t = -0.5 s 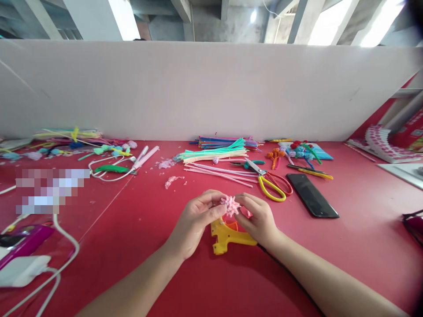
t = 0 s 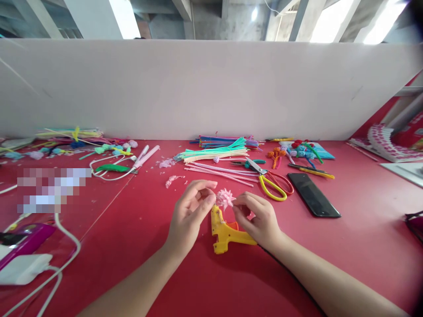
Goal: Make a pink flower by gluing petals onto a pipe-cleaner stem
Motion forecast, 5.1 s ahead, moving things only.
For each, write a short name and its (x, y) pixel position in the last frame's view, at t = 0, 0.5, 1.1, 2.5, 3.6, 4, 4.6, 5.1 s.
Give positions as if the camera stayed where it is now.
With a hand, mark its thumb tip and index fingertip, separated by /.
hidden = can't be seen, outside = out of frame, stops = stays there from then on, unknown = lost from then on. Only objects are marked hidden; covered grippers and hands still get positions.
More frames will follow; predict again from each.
pink pipe-cleaner flower with stem: (225, 199) (263, 163) (252, 219) (231, 188) (226, 191) (233, 199) (241, 211) (244, 214)
left hand: (213, 198)/(215, 187) (217, 193)/(220, 192) (238, 212)/(242, 202) (230, 195)/(227, 197) (224, 195)/(221, 195) (231, 203)/(228, 202) (235, 212)/(236, 210) (239, 216)/(241, 214)
right hand: (237, 209)/(234, 211) (262, 180)/(261, 183) (250, 216)/(242, 215) (236, 208)/(235, 213) (249, 206)/(246, 208) (247, 214)/(246, 207) (248, 210)/(247, 208) (247, 210)/(251, 206)

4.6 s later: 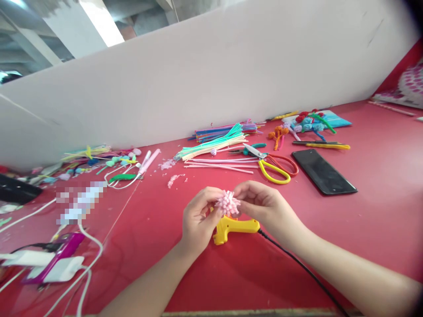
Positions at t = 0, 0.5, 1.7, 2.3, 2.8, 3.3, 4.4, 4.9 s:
pink pipe-cleaner flower with stem: (228, 203) (233, 206) (216, 193) (214, 197) (213, 194) (235, 204) (221, 186) (215, 183)
yellow hot glue gun: (229, 225) (229, 225) (223, 225) (231, 214) (261, 176) (259, 182) (267, 174) (262, 179)
left hand: (223, 205)/(224, 203) (228, 208)/(229, 206) (212, 199)/(212, 200) (208, 202)/(208, 204) (211, 200)/(209, 203) (230, 209)/(231, 210) (223, 196)/(221, 201) (215, 191)/(214, 193)
right hand: (233, 203)/(235, 200) (235, 202)/(240, 197) (240, 233)/(227, 221) (248, 219)/(234, 207) (248, 188)/(249, 186) (240, 198)/(244, 196) (248, 187)/(248, 184) (244, 187)/(246, 191)

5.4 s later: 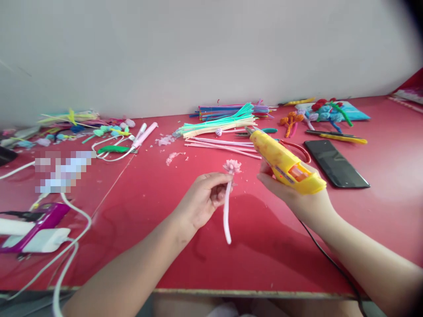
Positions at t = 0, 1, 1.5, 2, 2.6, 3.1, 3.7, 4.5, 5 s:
pink pipe-cleaner flower with stem: (231, 170) (244, 184) (244, 182) (239, 173) (245, 177) (246, 177) (241, 169) (235, 187) (232, 181)
yellow hot glue gun: (286, 166) (266, 171) (271, 168) (272, 163) (270, 164) (268, 170) (285, 160) (275, 166) (278, 165)
left hand: (231, 178)/(229, 186) (247, 193)/(244, 197) (246, 190)/(244, 197) (233, 183)/(237, 185) (242, 189)/(246, 191) (248, 189)/(247, 197) (241, 182)/(242, 186) (229, 190)/(234, 192) (227, 187)/(228, 188)
right hand: (260, 176)/(264, 173) (253, 181)/(257, 183) (253, 179)/(257, 179) (257, 177)/(260, 175) (254, 175)/(258, 175) (257, 179)/(254, 178) (263, 170)/(267, 170) (256, 176)/(260, 175) (258, 177)/(259, 175)

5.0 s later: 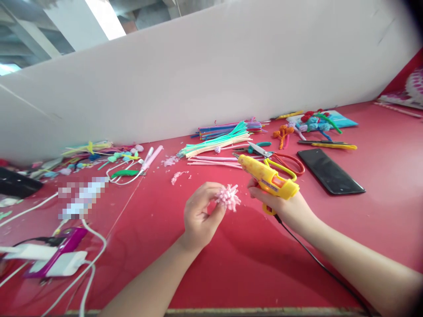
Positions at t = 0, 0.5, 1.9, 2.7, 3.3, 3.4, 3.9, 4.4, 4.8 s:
pink pipe-cleaner flower with stem: (229, 197) (232, 197) (226, 195) (217, 186) (214, 173) stops
yellow hot glue gun: (268, 179) (268, 178) (259, 177) (272, 181) (264, 202) stops
left hand: (224, 202)/(226, 203) (224, 201)/(227, 199) (219, 200)/(222, 198) (216, 191)/(218, 195) (214, 184)/(215, 186) (215, 185)/(216, 186) stops
right hand: (252, 191)/(254, 189) (251, 186)/(258, 195) (250, 191)/(248, 188) (258, 192)/(254, 189) (253, 213)/(260, 217) (253, 213)/(260, 216) (252, 212)/(259, 216) (252, 211)/(260, 216) (250, 210)/(263, 215)

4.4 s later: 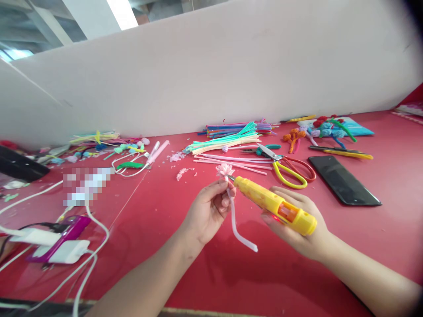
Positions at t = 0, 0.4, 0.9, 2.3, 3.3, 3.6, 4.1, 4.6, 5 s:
pink pipe-cleaner flower with stem: (225, 173) (225, 173) (225, 172) (242, 186) (249, 192) (249, 192) (245, 200) (256, 200) (255, 205)
yellow hot glue gun: (274, 205) (273, 204) (274, 205) (257, 213) stops
left hand: (227, 184)/(228, 186) (227, 185)/(228, 186) (228, 185)/(228, 186) (241, 198)/(243, 200) (250, 203)/(249, 210) (252, 205)/(249, 210) (236, 203)/(247, 203) (245, 205)/(252, 199) (258, 214)/(254, 193)
right hand: (263, 214)/(272, 221) (261, 213)/(275, 220) (261, 214)/(273, 220) (256, 207)/(254, 209) (267, 199)/(265, 205) (266, 203)/(264, 207) (268, 198)/(262, 202) (259, 209)/(257, 183) (260, 223)/(255, 189)

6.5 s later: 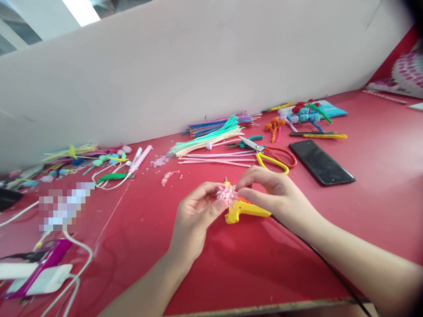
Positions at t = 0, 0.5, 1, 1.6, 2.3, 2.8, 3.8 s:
pink pipe-cleaner flower with stem: (227, 195) (228, 194) (228, 194) (210, 181) (217, 190) (228, 185) (225, 193)
left hand: (224, 199)/(223, 187) (227, 201)/(225, 189) (227, 199)/(226, 188) (204, 180)/(207, 177) (211, 182)/(212, 189) (227, 193)/(229, 193) (216, 189)/(223, 184)
right hand: (241, 191)/(241, 196) (239, 193)/(240, 201) (239, 193)/(238, 200) (247, 182)/(244, 166) (235, 192)/(239, 202) (230, 197)/(240, 208) (234, 209)/(243, 219)

